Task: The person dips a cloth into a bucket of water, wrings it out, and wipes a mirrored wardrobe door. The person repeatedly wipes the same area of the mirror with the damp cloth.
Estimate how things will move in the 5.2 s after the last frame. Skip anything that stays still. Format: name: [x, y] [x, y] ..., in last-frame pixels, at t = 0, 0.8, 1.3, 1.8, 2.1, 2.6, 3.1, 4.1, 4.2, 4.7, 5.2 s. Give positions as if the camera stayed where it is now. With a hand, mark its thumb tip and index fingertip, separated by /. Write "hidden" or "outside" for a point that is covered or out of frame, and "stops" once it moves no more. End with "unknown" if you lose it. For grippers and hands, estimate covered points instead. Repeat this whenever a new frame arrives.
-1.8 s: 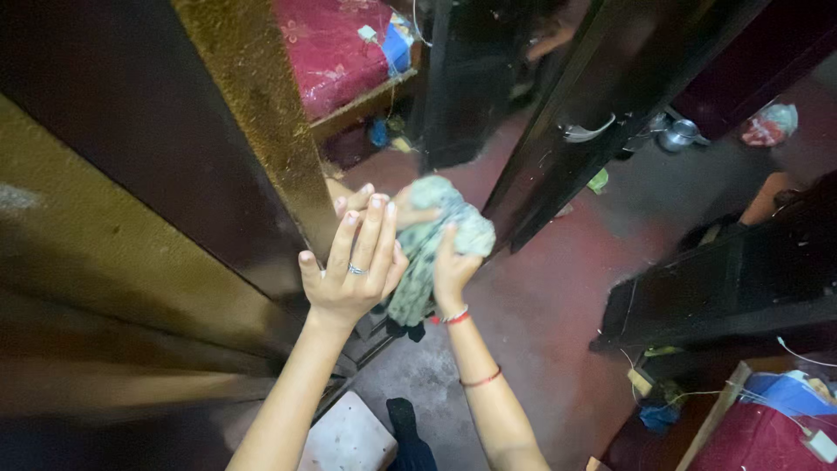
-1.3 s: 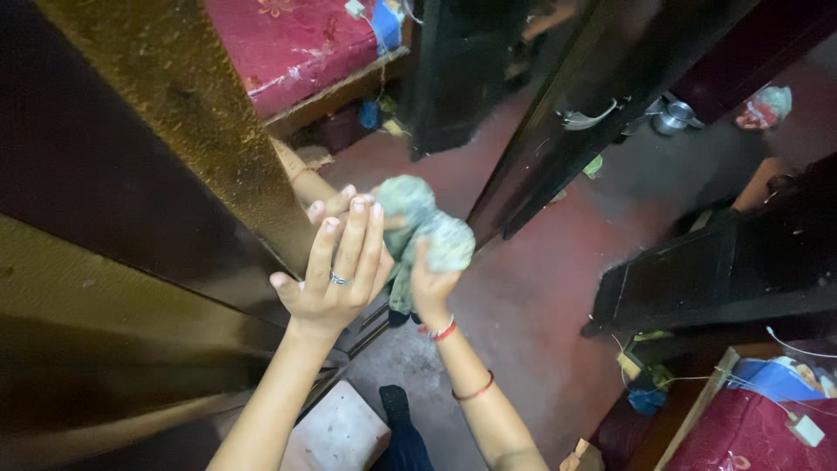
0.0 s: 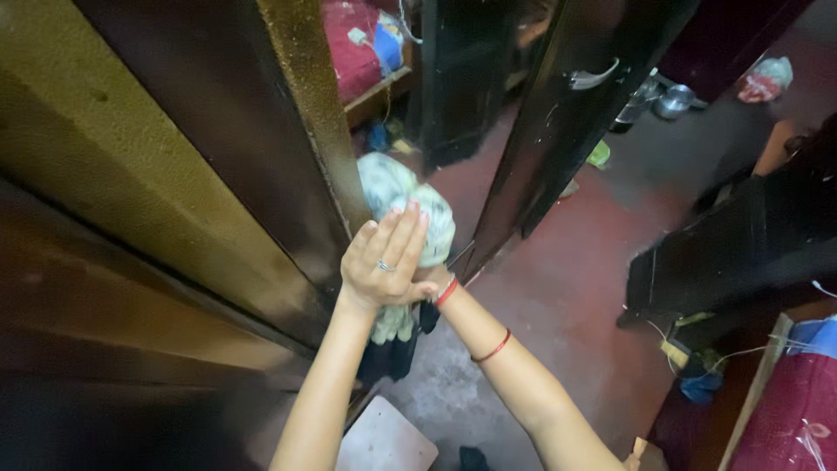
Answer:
pale green patterned cloth with dark cuffs: [430, 233] [419, 269] [444, 222] [456, 221] [441, 210] [502, 129] [506, 139] [451, 213] [460, 197] [472, 186] [448, 223]
left hand: [437, 285]/[425, 213] [444, 270]/[418, 192] [415, 229]/[405, 191] [407, 202]/[402, 162] [420, 214]/[402, 169] [403, 191]/[393, 165] [415, 192]/[407, 157] [412, 194]/[409, 159] [417, 193]/[407, 157] [410, 195]/[404, 157] [410, 190]/[406, 154]
right hand: [391, 258]/[395, 219] [378, 275]/[381, 241] [425, 214]/[429, 199] [440, 210]/[448, 197] [424, 199]/[431, 183] [479, 125]/[478, 119] [482, 140]/[483, 127] [432, 206]/[438, 196] [437, 189]/[442, 184] [449, 173]/[453, 165] [431, 220]/[445, 209]

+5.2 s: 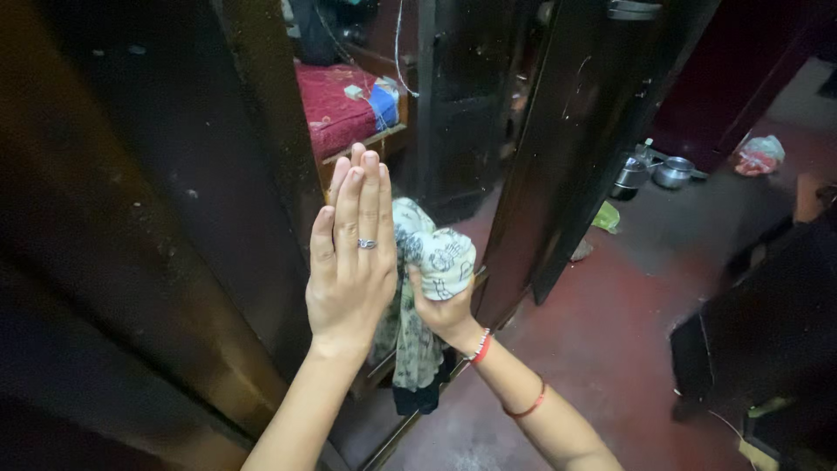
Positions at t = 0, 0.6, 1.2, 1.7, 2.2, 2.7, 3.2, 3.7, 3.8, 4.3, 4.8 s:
pale green patterned cloth with dark cuffs: [439, 268] [453, 254] [466, 288] [487, 278] [465, 305] [447, 280] [455, 289] [452, 286] [441, 299] [429, 318] [435, 317]
left hand: [380, 216]/[370, 160] [388, 218]/[373, 162] [457, 314]/[428, 266] [476, 261]/[463, 250] [411, 293]/[411, 286] [403, 278]/[405, 288] [398, 281]/[403, 286] [400, 282]/[403, 283] [399, 281]/[402, 288] stops
right hand: [417, 265]/[435, 249] [428, 247]/[433, 238] [499, 300]/[466, 273] [503, 297]/[485, 266] [585, 234]/[575, 205] [510, 184]/[515, 168] [521, 172]/[524, 162] [514, 164]/[521, 147] [497, 197]/[503, 179] [465, 236]/[468, 214] [463, 224]/[465, 204]

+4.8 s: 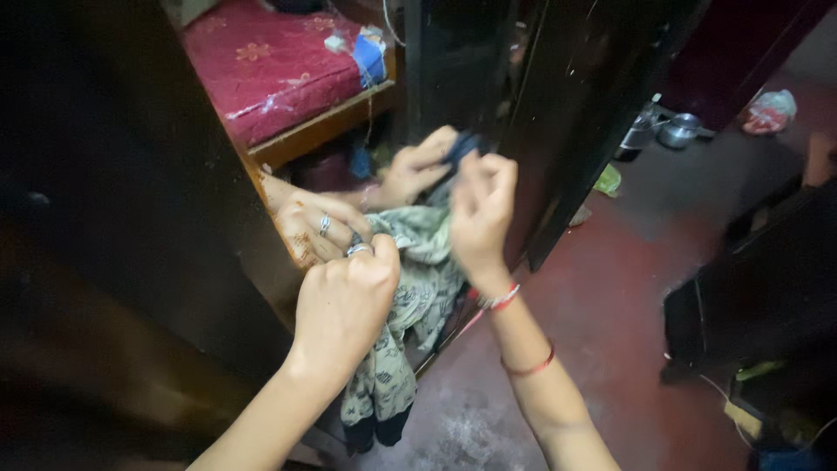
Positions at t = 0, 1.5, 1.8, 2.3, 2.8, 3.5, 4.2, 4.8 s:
pale green patterned cloth with dark cuffs: [416, 298] [397, 320] [369, 394] [347, 373] [328, 374] [322, 379] [362, 335] [359, 336]
left hand: [371, 260]/[373, 267] [371, 297]/[372, 304] [381, 325]/[379, 327] [317, 355]/[283, 360] [308, 336]/[285, 353] [278, 307]/[270, 333] [329, 275]/[320, 295] [318, 268]/[307, 307]
right hand: [453, 189]/[455, 164] [413, 276]/[415, 216] [355, 269]/[356, 222] [327, 299]/[340, 246] [313, 292]/[322, 238] [278, 295]/[291, 224] [422, 224]/[449, 189] [415, 240]/[437, 208]

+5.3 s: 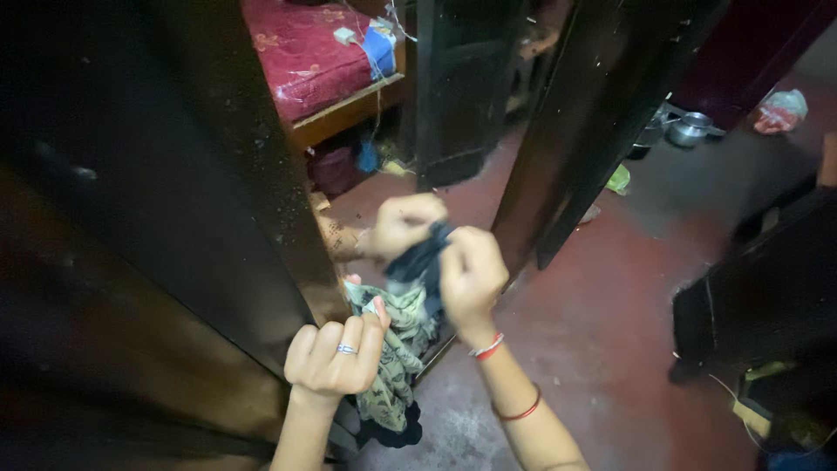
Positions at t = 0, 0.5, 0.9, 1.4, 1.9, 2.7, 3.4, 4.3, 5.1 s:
pale green patterned cloth with dark cuffs: [403, 343] [390, 375] [386, 398] [393, 373] [414, 331] [407, 352] [389, 383] [417, 416] [401, 347]
left hand: [369, 293]/[362, 326] [372, 308]/[364, 334] [372, 324]/[361, 354] [379, 331]/[362, 359] [367, 326]/[352, 363] [366, 326]/[356, 362] [359, 321]/[354, 359] [419, 361]/[411, 368] [376, 330]/[363, 336]
right hand: [452, 240]/[456, 230] [379, 303]/[385, 294] [380, 319]/[380, 312] [402, 283]/[407, 279] [475, 235]/[476, 234] [446, 278]/[448, 275] [410, 312]/[414, 315] [461, 364]/[434, 350] [408, 326]/[408, 311]

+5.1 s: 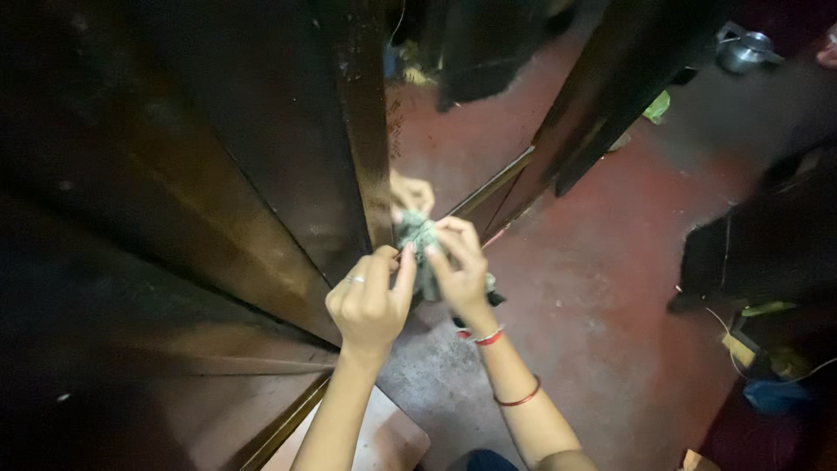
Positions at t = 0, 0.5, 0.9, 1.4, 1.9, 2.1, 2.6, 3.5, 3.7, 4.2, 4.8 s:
pale green patterned cloth with dark cuffs: [429, 268] [413, 300] [411, 269] [418, 261] [471, 222] [479, 232] [493, 206] [526, 167] [527, 171] [514, 202] [513, 199]
left hand: [406, 248]/[393, 252] [404, 278]/[405, 271] [393, 263]/[407, 270] [415, 229]/[412, 199] [415, 229]/[410, 200] [416, 233]/[411, 202] [423, 233]/[418, 203] [421, 236]/[416, 206] [422, 234]/[419, 208] [427, 248]/[414, 228] [450, 283]/[409, 236]
right hand: [435, 250]/[435, 234] [420, 265]/[422, 250] [413, 265]/[416, 252] [421, 255]/[425, 246] [485, 202]/[488, 196] [512, 173]/[516, 168] [524, 146]/[530, 139] [570, 91]/[576, 84] [576, 79]/[584, 67] [459, 171]/[465, 165] [431, 166]/[440, 161]

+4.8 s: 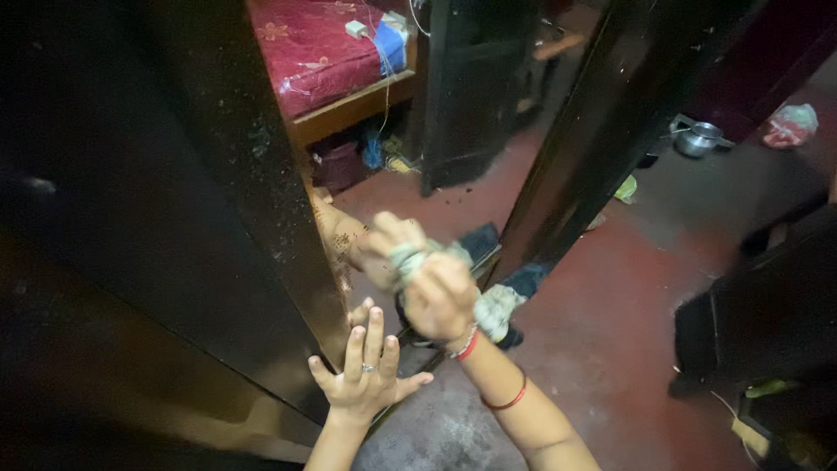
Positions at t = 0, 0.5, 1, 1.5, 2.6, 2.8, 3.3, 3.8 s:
pale green patterned cloth with dark cuffs: [484, 298] [460, 289] [457, 277] [474, 264] [537, 234] [532, 236] [464, 325] [459, 360]
left hand: [433, 375]/[390, 332] [431, 370]/[389, 328] [431, 376]/[388, 331] [431, 393]/[389, 343] [432, 380]/[386, 331] [430, 381]/[384, 332] [430, 423]/[381, 374] [457, 405]/[425, 342]
right hand: [409, 269]/[416, 266] [492, 208]/[499, 202] [487, 215]/[487, 222] [534, 141]/[537, 145] [579, 126]/[586, 122] [570, 118]/[579, 119] [370, 303]/[376, 302] [393, 321]/[410, 308]

